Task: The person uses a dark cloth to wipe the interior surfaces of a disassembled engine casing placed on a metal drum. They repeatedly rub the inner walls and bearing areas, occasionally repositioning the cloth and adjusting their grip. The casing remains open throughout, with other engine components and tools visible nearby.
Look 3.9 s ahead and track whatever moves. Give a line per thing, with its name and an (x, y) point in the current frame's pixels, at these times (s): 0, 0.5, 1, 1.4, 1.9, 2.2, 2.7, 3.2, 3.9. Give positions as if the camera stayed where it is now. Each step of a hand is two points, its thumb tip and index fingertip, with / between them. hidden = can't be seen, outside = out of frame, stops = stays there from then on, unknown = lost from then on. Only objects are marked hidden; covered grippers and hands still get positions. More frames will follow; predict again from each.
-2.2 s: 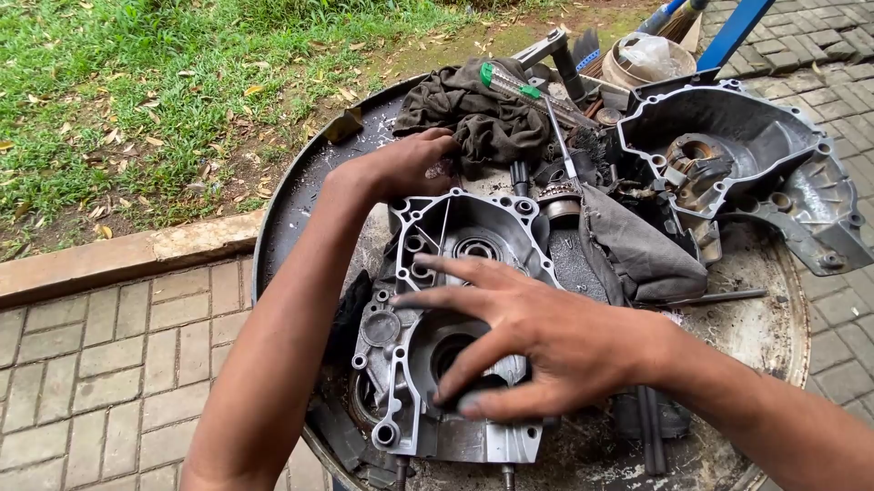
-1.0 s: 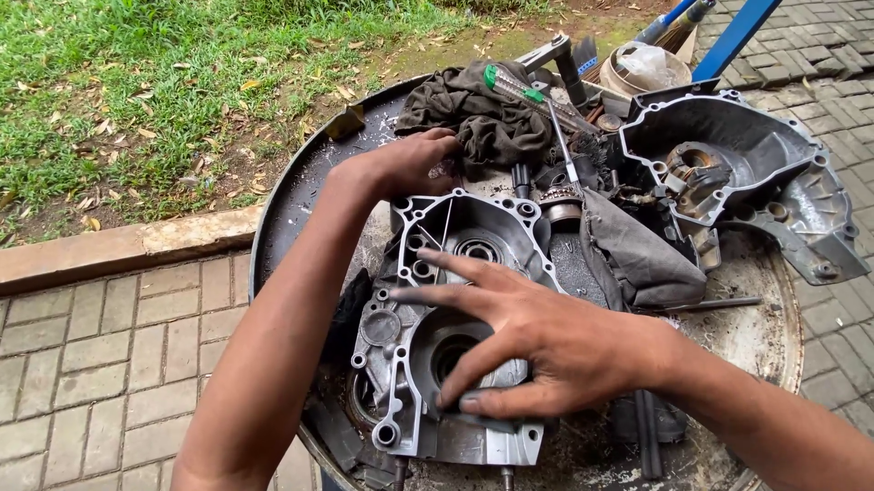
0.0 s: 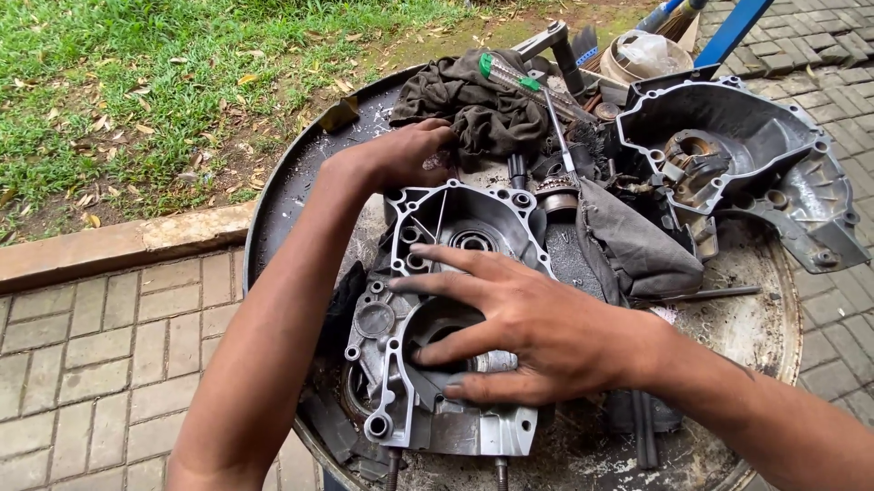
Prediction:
small dark gray abrasive cloth: (444, 381) (453, 401) (470, 418) (475, 426) (440, 386) (440, 386) (438, 386) (471, 417) (432, 379)
right hand: (451, 396)/(420, 371) (464, 409)/(440, 407) (467, 418)/(439, 414) (465, 411)/(445, 415) (452, 384)/(417, 371) (451, 382)/(417, 368) (452, 389)/(421, 366) (470, 425)/(437, 415) (446, 388)/(417, 353)

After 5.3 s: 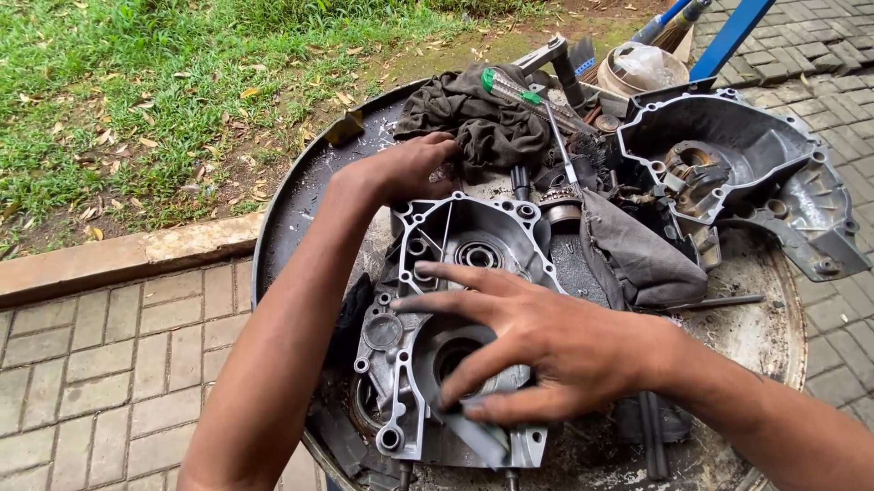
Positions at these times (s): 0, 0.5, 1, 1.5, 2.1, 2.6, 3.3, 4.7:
small dark gray abrasive cloth: (475, 432) (445, 402) (447, 396) (462, 421) (446, 407) (446, 394) (444, 401) (464, 352)
right hand: (470, 417)/(444, 414) (458, 397)/(425, 379) (458, 401)/(430, 377) (477, 445)/(437, 410) (458, 415)/(428, 387) (460, 421)/(427, 381) (462, 421)/(422, 389) (448, 374)/(429, 347)

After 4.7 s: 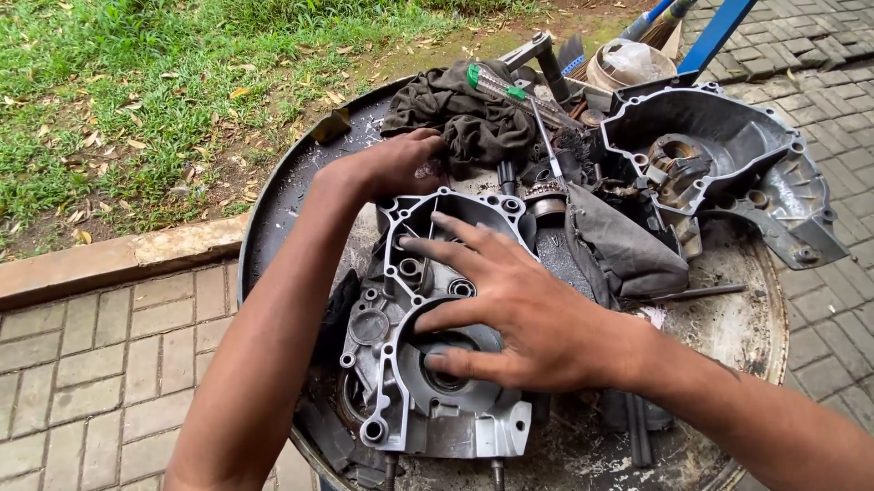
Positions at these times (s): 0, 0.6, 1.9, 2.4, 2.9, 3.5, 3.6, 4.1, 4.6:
small dark gray abrasive cloth: (448, 344) (449, 360) (451, 383) (450, 368) (461, 333) (454, 404) (435, 385) (472, 396) (470, 331)
right hand: (431, 365)/(413, 339) (443, 384)/(420, 360) (459, 373)/(422, 378) (446, 358)/(428, 357) (436, 352)/(423, 340) (464, 410)/(435, 417) (451, 394)/(412, 382) (468, 414)/(441, 418) (445, 347)/(426, 339)

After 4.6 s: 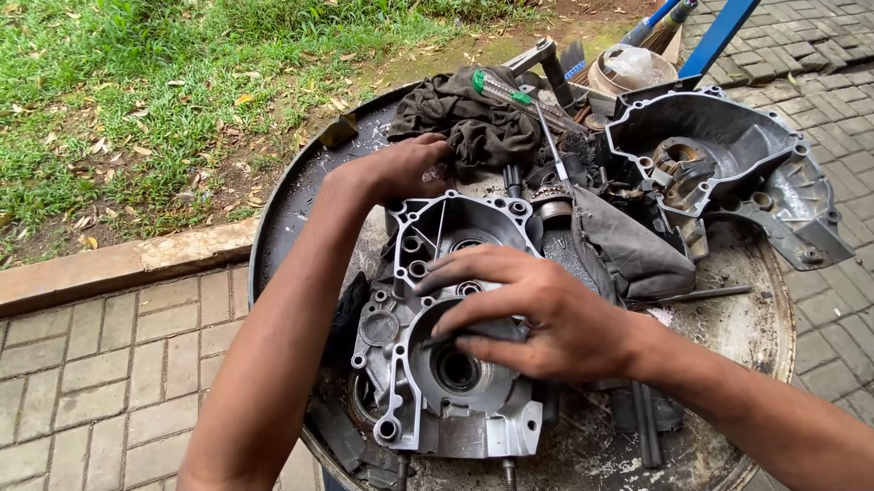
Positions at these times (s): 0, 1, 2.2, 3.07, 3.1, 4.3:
small dark gray abrasive cloth: (481, 331) (427, 329) (432, 355) (424, 364) (425, 363) (428, 352)
right hand: (456, 348)/(437, 340) (446, 334)/(434, 339) (441, 370)/(419, 356) (445, 372)/(421, 355) (444, 372)/(420, 356) (449, 362)/(419, 347)

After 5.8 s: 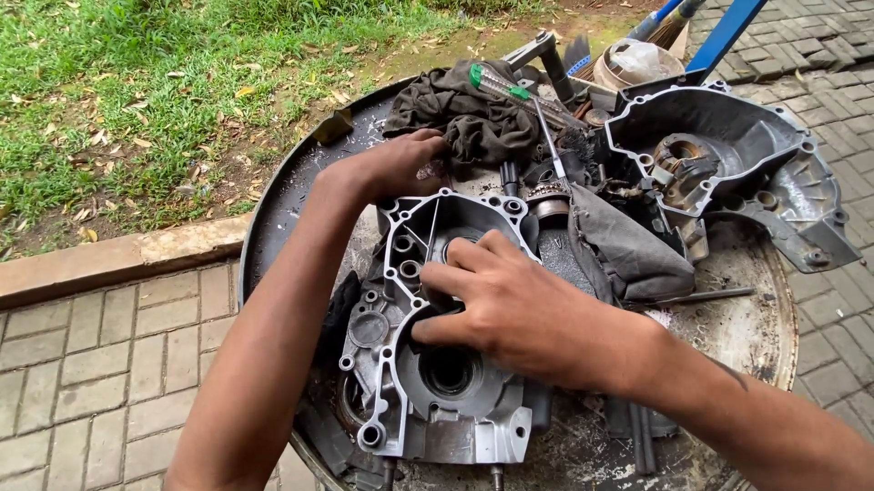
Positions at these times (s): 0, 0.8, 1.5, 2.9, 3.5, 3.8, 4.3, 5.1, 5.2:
small dark gray abrasive cloth: (417, 337) (417, 344) (416, 344) (417, 348) (413, 354) (428, 336) (416, 356) (426, 347) (423, 337)
right hand: (442, 321)/(419, 331) (444, 328)/(435, 340) (445, 350)/(411, 338) (449, 360)/(411, 344) (446, 390)/(440, 376) (457, 363)/(440, 350) (451, 378)/(416, 359) (461, 343)/(415, 353) (455, 336)/(419, 339)

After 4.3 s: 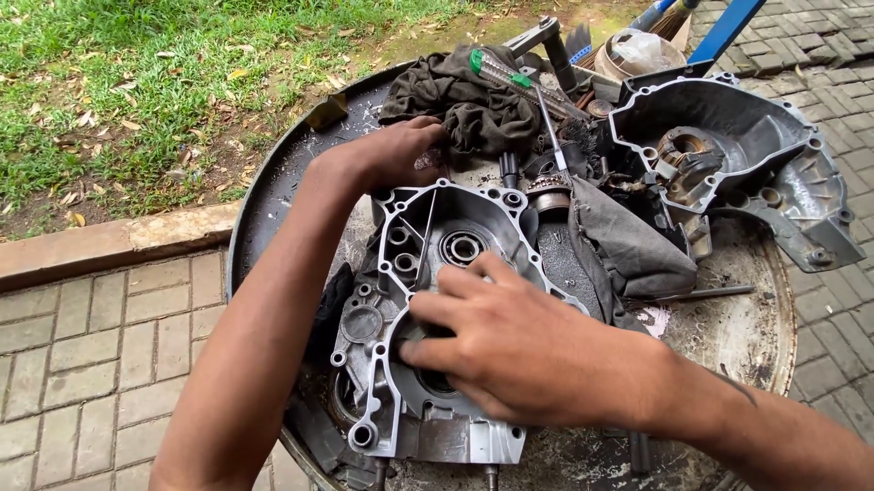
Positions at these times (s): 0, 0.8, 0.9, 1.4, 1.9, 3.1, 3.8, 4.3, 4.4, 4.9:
small dark gray abrasive cloth: (410, 353) (421, 344) (417, 333) (418, 397) (418, 379) (450, 405) (421, 374) (425, 387) (427, 396) (421, 396)
left hand: (438, 179)/(451, 129) (440, 179)/(448, 124) (439, 178)/(449, 131) (438, 175)/(447, 124) (442, 176)/(452, 130) (439, 177)/(448, 136) (440, 179)/(446, 146) (440, 178)/(449, 144) (440, 178)/(449, 142) (439, 177)/(448, 134)
right hand: (446, 376)/(410, 355) (457, 340)/(409, 349) (451, 332)/(413, 335) (458, 406)/(425, 402) (462, 377)/(412, 387) (476, 403)/(424, 408) (433, 377)/(419, 355) (444, 386)/(411, 377) (440, 386)/(427, 388) (439, 393)/(415, 390)

